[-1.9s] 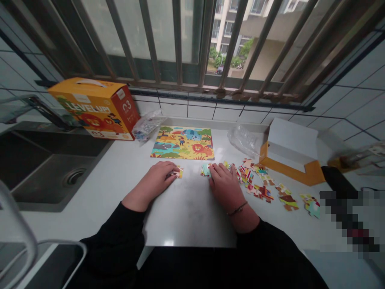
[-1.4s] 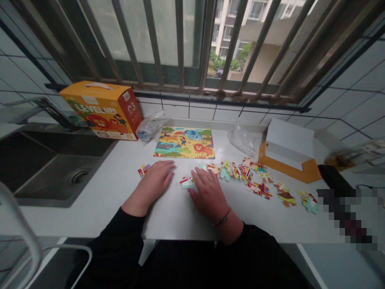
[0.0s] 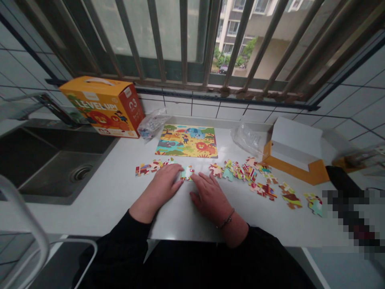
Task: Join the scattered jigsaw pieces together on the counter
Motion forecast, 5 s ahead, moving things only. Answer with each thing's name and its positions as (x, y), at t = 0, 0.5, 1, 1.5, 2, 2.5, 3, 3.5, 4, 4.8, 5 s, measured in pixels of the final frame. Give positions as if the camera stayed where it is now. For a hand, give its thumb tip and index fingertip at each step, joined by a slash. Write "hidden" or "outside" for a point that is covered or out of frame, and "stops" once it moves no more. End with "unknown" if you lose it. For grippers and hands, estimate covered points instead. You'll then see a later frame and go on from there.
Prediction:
mint and white jigsaw piece: (184, 173) (180, 175) (176, 174) (172, 173) (168, 172) stops
lime green patterned jigsaw piece: hidden (196, 170) (194, 165) (181, 160) stops
brown and pink jigsaw piece: hidden hidden (208, 166) (197, 169) (194, 167) (192, 165) stops
mint jigsaw piece with colourful edge: (228, 174) (228, 174) (228, 174) (228, 174) (228, 174) (228, 174) (228, 174) (230, 172) (233, 170) (236, 170) (238, 169)
left hand: (181, 181)/(184, 171) (182, 180)/(184, 173) (183, 177)/(188, 169) (188, 177)/(192, 167) (195, 184)/(202, 173) (190, 177)/(192, 168) (215, 186)/(219, 174) (226, 177)/(226, 168) (228, 174)/(226, 171) (225, 166)/(228, 165) (227, 170)/(233, 166)
right hand: (194, 194)/(190, 178) (199, 187)/(198, 176) (200, 185)/(201, 172) (196, 189)/(194, 176) (202, 185)/(201, 172) (203, 182)/(207, 169) (232, 175)/(239, 165) (234, 176)/(232, 166) (239, 173)/(237, 165) (234, 178)/(233, 181) (230, 180)/(230, 182)

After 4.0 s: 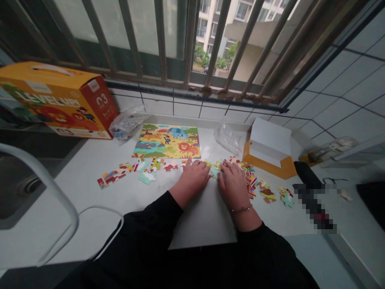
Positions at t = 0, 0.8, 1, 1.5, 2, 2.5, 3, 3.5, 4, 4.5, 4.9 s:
mint jigsaw piece with colourful edge: (214, 172) (217, 171) (219, 170) hidden hidden hidden (197, 163) stops
left hand: (210, 176)/(209, 172) (207, 168)/(210, 166) (209, 171)/(216, 167) (209, 174)/(212, 173) (206, 172)/(214, 165) (211, 175)/(210, 175) (216, 185)/(223, 182) (217, 194)/(220, 192) (215, 196)/(217, 194) (213, 187)/(216, 187) (212, 181)/(216, 179)
right hand: (220, 174)/(219, 166) (216, 179)/(216, 182) (213, 181)/(212, 183) (226, 170)/(226, 162) (220, 176)/(213, 173) (226, 179)/(224, 179) (231, 181)/(229, 180) (228, 183)/(225, 177) (225, 184)/(221, 182) (225, 173)/(222, 166) (233, 180)/(231, 176)

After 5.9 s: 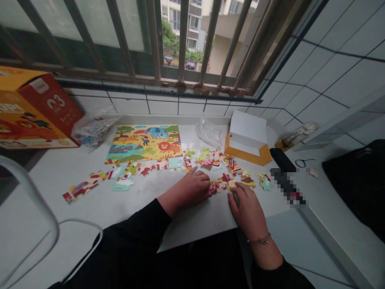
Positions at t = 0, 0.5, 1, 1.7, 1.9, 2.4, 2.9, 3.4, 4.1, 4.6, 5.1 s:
left hand: (210, 193)/(208, 190) (214, 198)/(217, 196) (212, 199)/(216, 193) (211, 194)/(211, 195) (211, 195)/(210, 195) (210, 198)/(212, 197) (211, 194)/(215, 190) (214, 197)/(216, 191) (213, 193)/(217, 189) (220, 195)/(221, 184) (213, 197)/(216, 189)
right hand: (231, 195)/(230, 190) (230, 190)/(224, 178) (227, 189)/(228, 178) (222, 191)/(219, 181) (221, 192)/(220, 182) (226, 189)/(225, 187) (229, 184)/(233, 183) (233, 183)/(236, 186) (230, 182)/(233, 179) (225, 184)/(219, 179) (231, 182)/(229, 181)

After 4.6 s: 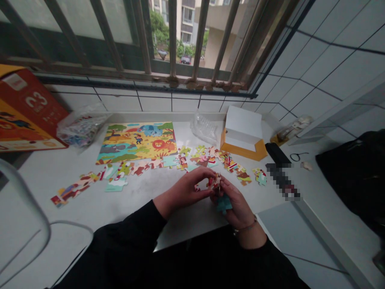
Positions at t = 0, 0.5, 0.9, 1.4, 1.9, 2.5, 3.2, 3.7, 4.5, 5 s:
left hand: (215, 193)/(216, 181) (209, 193)/(211, 186) (201, 175)/(200, 161) (198, 173)/(199, 161) (201, 177)/(201, 164) (206, 184)/(208, 176) (206, 186)/(211, 174) (206, 185)/(210, 173) (206, 186)/(209, 175) (208, 188)/(209, 173)
right hand: (220, 181)/(214, 176) (227, 178)/(224, 177) (208, 174)/(205, 164) (206, 181)/(201, 172) (211, 180)/(210, 170) (216, 182)/(213, 170) (234, 173)/(237, 166) (231, 169)/(235, 161) (210, 169)/(208, 159) (220, 169)/(224, 159)

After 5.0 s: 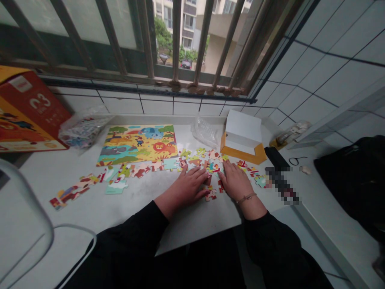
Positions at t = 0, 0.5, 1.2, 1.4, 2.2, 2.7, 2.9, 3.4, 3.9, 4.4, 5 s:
lime and brown jigsaw piece: (245, 183) (245, 183) hidden hidden (248, 195) hidden hidden hidden (247, 197) stops
left hand: (208, 191)/(210, 176) (207, 189)/(208, 174) (207, 191)/(210, 176) (207, 190)/(210, 176) (205, 189)/(209, 176) (205, 189)/(209, 175) (205, 188)/(208, 176) (205, 189)/(209, 175) (205, 189)/(209, 175) (205, 191)/(209, 176) (191, 195)/(191, 179)
right hand: (220, 172)/(224, 162) (216, 185)/(215, 172) (231, 201)/(238, 186) (231, 205)/(238, 186) (258, 200)/(257, 194) (238, 175)/(241, 168) (232, 174)/(233, 166) (247, 184)/(252, 180) (255, 186)/(261, 180) (216, 171)/(218, 159) (219, 173)/(223, 163)

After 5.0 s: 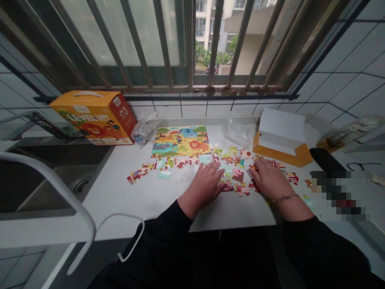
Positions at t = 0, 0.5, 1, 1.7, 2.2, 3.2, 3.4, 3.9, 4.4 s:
mint jigsaw piece with red stripe: (159, 165) (167, 177) (178, 193) (190, 198) (180, 200) (162, 202) stops
mint and white jigsaw piece: (165, 174) (175, 188) (186, 203) (199, 208) (203, 209) (203, 206) (203, 204) (202, 198) (200, 196)
lime green patterned jigsaw piece: (170, 162) (170, 162) (170, 162) (170, 162) (170, 162) (190, 194) (193, 200) (194, 201) (196, 205)
left hand: (225, 185)/(224, 172) (164, 178)/(166, 170) (169, 208)/(179, 197) (185, 211)/(193, 203) (182, 209)/(183, 205) (187, 209)/(194, 201) (189, 216)/(199, 208) (191, 218)/(200, 207) (196, 224)/(202, 209)
right hand: (251, 169)/(256, 160) (210, 220)/(204, 211) (186, 215)/(185, 208) (208, 215)/(201, 212) (203, 216)/(202, 214) (204, 213)/(202, 204) (204, 211)/(201, 204) (205, 209)/(199, 204) (207, 207)/(201, 203)

